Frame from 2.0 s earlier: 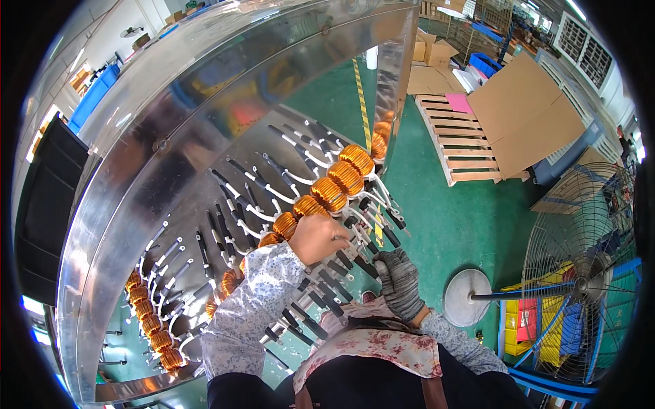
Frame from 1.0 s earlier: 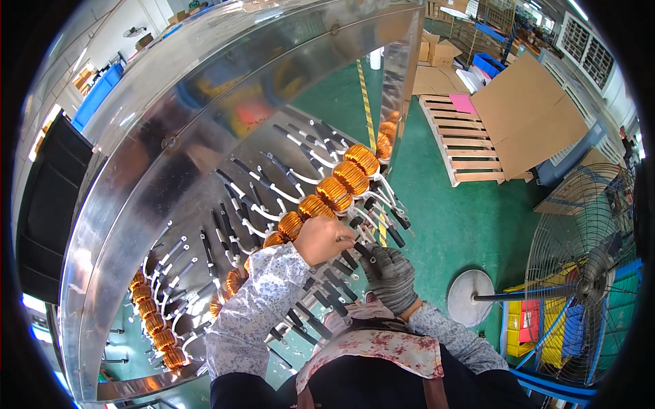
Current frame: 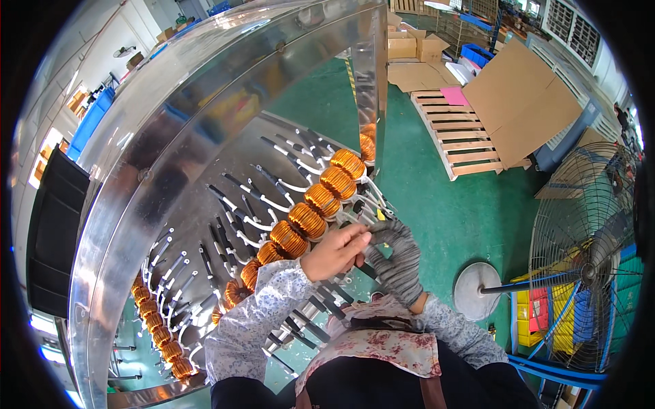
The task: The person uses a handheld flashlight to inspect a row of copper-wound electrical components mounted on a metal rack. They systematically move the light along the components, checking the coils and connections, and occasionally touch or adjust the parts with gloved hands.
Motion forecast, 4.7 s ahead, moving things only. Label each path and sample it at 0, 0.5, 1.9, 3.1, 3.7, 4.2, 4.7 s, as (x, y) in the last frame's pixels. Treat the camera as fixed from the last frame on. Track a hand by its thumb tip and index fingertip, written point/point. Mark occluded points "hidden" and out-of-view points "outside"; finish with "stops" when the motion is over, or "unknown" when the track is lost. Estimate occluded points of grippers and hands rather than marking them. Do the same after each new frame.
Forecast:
black heat-shrink sleeve: hidden (362, 232) hidden hidden (313, 193) stops
left hand: (365, 235)/(372, 240) (357, 236)/(358, 235) (348, 215)/(349, 218) (367, 225)/(369, 228) (314, 170)/(327, 166) stops
right hand: (364, 250)/(371, 238) (395, 234)/(392, 225) (365, 249)/(361, 246) (375, 229)/(375, 206) (391, 246)/(378, 261) (374, 223)/(364, 239) (377, 226)/(376, 236)

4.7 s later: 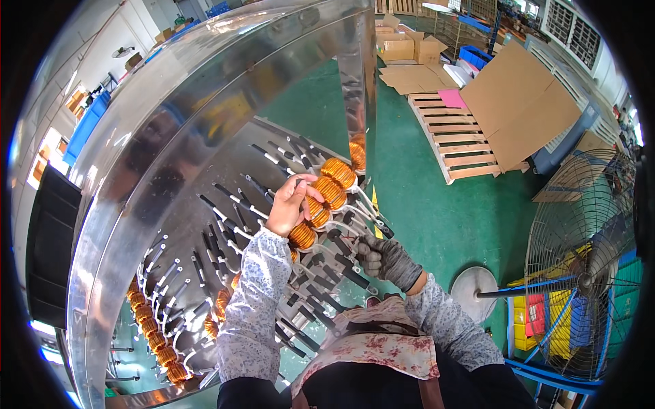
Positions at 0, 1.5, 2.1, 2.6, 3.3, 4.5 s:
black heat-shrink sleeve: (301, 204) (294, 204) hidden hidden hidden (361, 229)
left hand: (304, 179)/(315, 180) (306, 182)/(315, 191) (308, 183)/(318, 191) (307, 183)/(316, 191) (369, 217)/(369, 180) (349, 235)/(356, 221)
right hand: (368, 236)/(367, 246) (340, 249)/(350, 243) (349, 242)/(344, 251) (356, 242)/(355, 252) (380, 217)/(371, 208) (366, 227)/(357, 236)

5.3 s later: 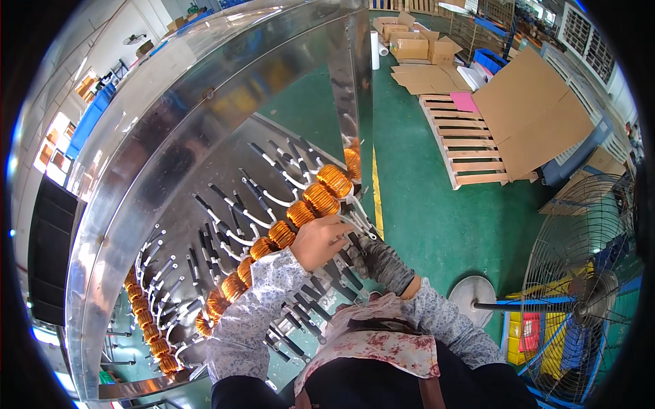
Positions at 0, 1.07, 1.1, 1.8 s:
right hand: (357, 239)/(350, 252) (386, 253)/(374, 262) (384, 253)/(372, 261) (368, 241)/(362, 253)

